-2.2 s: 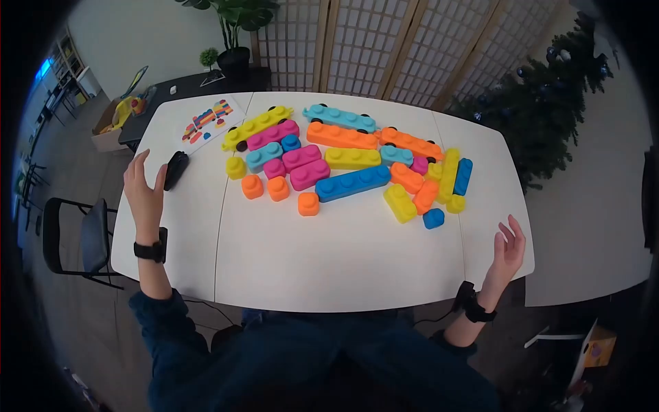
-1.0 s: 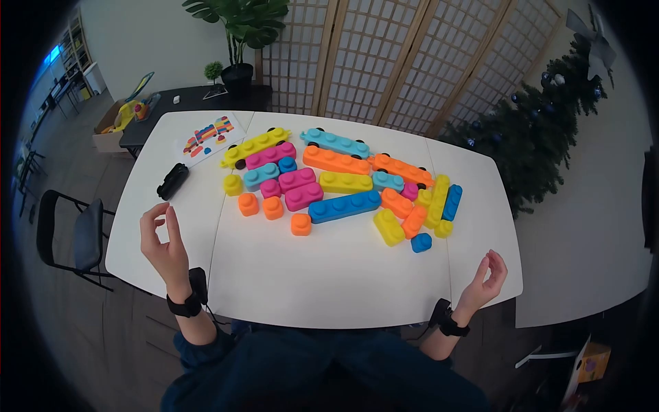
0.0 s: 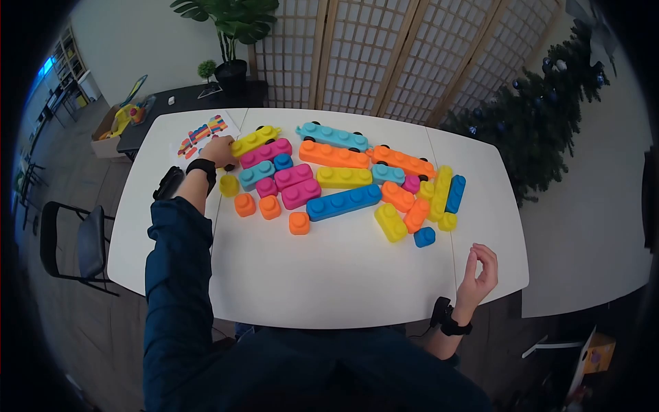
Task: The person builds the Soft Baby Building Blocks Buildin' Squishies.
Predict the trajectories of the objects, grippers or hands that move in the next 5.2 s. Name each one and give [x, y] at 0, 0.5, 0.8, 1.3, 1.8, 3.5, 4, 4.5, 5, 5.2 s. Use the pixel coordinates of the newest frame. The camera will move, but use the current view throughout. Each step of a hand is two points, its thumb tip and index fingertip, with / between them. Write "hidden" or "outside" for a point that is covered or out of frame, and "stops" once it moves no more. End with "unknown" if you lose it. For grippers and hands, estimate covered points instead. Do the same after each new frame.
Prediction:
yellow wheeled base: [250, 142] [283, 199] [336, 253] stops
pink one-stud block: [266, 186] [266, 186] [266, 186] [266, 186] [266, 186] [302, 252] stops
left hand: [232, 160]/[232, 143] [255, 214]/[260, 183] [308, 258]/[319, 237] [315, 268]/[321, 244] [307, 261]/[309, 235] [304, 260]/[302, 241] [302, 258]/[304, 239] [304, 258]/[301, 237] [248, 158]/[244, 148] [248, 159]/[243, 153]
right hand: [473, 252]/[473, 249] [443, 240]/[451, 233] [385, 257]/[389, 235] [372, 262]/[370, 246] stops

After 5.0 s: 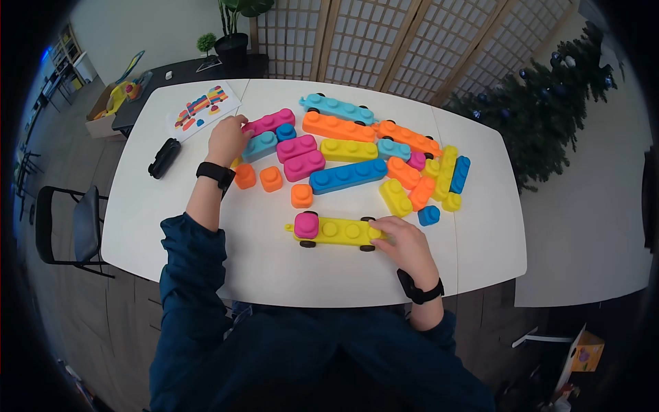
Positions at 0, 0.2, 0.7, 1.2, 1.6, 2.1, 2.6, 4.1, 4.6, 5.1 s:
pink three-stud block: [269, 122] [269, 122] [275, 106] [349, 212] [361, 220] [353, 224] [351, 219] [349, 223] [347, 223] hidden
yellow one-stud block: [235, 163] [235, 163] [235, 163] [235, 163] [235, 163] [235, 163] [235, 163] [235, 163] [228, 156] [281, 185]
left hand: [250, 129]/[245, 118] [249, 129]/[243, 124] [254, 112]/[247, 101] [327, 215]/[322, 197] [311, 229]/[311, 195] [304, 230]/[303, 209] [305, 223]/[303, 205] [297, 223]/[299, 203] [224, 165]/[227, 142] [283, 201]/[282, 169]
right hand: [375, 239]/[374, 222] [375, 239]/[374, 223] [375, 239]/[375, 220] [371, 227]/[377, 194] [380, 235]/[387, 213] [373, 237]/[374, 217] [371, 231]/[365, 209] stops

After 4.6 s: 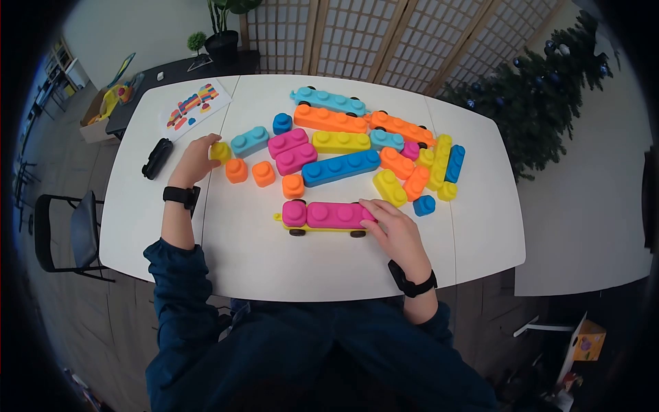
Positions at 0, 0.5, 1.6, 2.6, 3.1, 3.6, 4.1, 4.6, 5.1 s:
yellow one-stud block: [219, 152] [271, 179] [310, 211] [308, 211] [308, 211] [307, 208] [307, 208] [309, 210] [313, 211]
light blue two-stud block: [249, 141] [249, 141] [249, 141] [249, 141] [250, 141] [273, 140] [345, 195] [349, 210] [352, 210]
left hand: [217, 162]/[219, 139] [274, 195]/[272, 163] [308, 224]/[313, 195] [292, 224]/[292, 199] [240, 147]/[236, 131] [258, 145]/[256, 131] [322, 210]/[327, 179] [304, 225]/[309, 195] [310, 225]/[313, 195]

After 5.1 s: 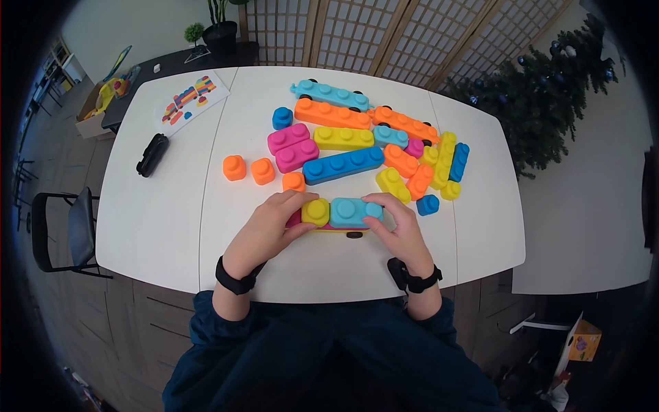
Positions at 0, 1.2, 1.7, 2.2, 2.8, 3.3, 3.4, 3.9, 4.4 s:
yellow wheeled base: [326, 231] [325, 231] [320, 231] [320, 231] [329, 232] [325, 232] [331, 231] [304, 232] [332, 234]
pink one-stud block: [295, 218] [295, 218] [286, 213] [285, 213] [265, 206] [261, 207] [262, 208] [267, 214] hidden
pink three-stud block: [340, 229] [338, 230] [331, 228] [329, 227] hidden hidden hidden [311, 227] hidden
yellow one-stud block: [315, 212] [315, 211] [313, 212] [312, 212] [307, 218] [302, 217] [296, 212] stops
light blue two-stud block: [356, 212] [355, 212] [353, 214] [353, 214] [353, 214] [349, 213] [349, 213] [345, 213] [345, 224]
orange one-stud block: [234, 168] [234, 168] [234, 167] [250, 169] [331, 210] [326, 208] [326, 208] [323, 207] [320, 207]
orange one-stud block: [263, 171] [263, 171] [263, 171] [263, 171] [263, 171] [263, 171] [263, 171] [263, 169] [348, 194]
left hand: [311, 226]/[315, 196] [313, 226]/[314, 196] [235, 176]/[229, 149] [251, 179]/[249, 151] [327, 225]/[335, 191] [324, 227]/[328, 190] [319, 222]/[319, 180] [261, 180]/[259, 155] [334, 214]/[354, 171]
right hand: [364, 218]/[366, 198] [362, 219]/[363, 198] [360, 220]/[361, 198] [364, 224]/[372, 196] [353, 224]/[361, 196] [349, 225]/[356, 196] [348, 225]/[355, 196] [346, 225]/[353, 195] [354, 211]/[365, 166]

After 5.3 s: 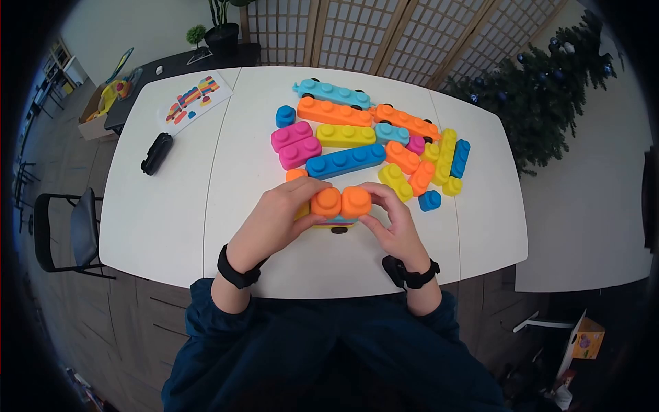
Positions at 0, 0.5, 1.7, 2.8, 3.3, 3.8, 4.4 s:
yellow wheeled base: [322, 226] [323, 226] [269, 192] [238, 165] stops
pink one-stud block: hidden hidden [221, 203] [203, 174] stops
pink three-stud block: hidden hidden [277, 185] [242, 153] stops
yellow one-stud block: [302, 211] [303, 211] [229, 187] [213, 152] stops
light blue two-stud block: [341, 219] [340, 220] [276, 179] [245, 138] stops
orange one-stud block: [326, 202] [326, 201] [250, 166] [227, 127] stops
orange one-stud block: [356, 202] [356, 203] [283, 151] [247, 111] stops
light blue wheeled base: [334, 94] [334, 94] [334, 94] [333, 93] [329, 93] [347, 92] [334, 210]
left hand: [322, 220]/[329, 186] [323, 221]/[327, 184] [242, 204]/[231, 179] [234, 177]/[217, 144] [264, 197]/[259, 170] [266, 193]/[260, 168] [297, 228]/[304, 194]
right hand: [358, 216]/[362, 185] [356, 217]/[361, 188] [352, 220]/[355, 179] [362, 108]/[367, 98] [345, 104]/[339, 86] [373, 116]/[372, 83] [355, 222]/[349, 198]

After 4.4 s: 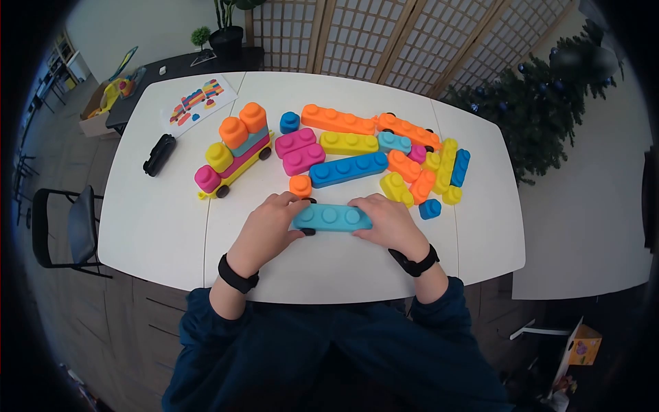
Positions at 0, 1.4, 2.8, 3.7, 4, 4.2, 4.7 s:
light blue wheeled base: [337, 217] [335, 219] [335, 230] stops
orange four-stud block: [339, 119] [339, 119] [337, 215] stops
left hand: [300, 234]/[308, 201] [299, 222]/[303, 207] [302, 218]/[297, 198] [301, 221]/[293, 205] [300, 221]/[292, 205] [300, 220]/[293, 204] [301, 123]/[302, 122]
right hand: [357, 229]/[351, 205] [368, 123]/[373, 119] [373, 219]/[382, 207] stops

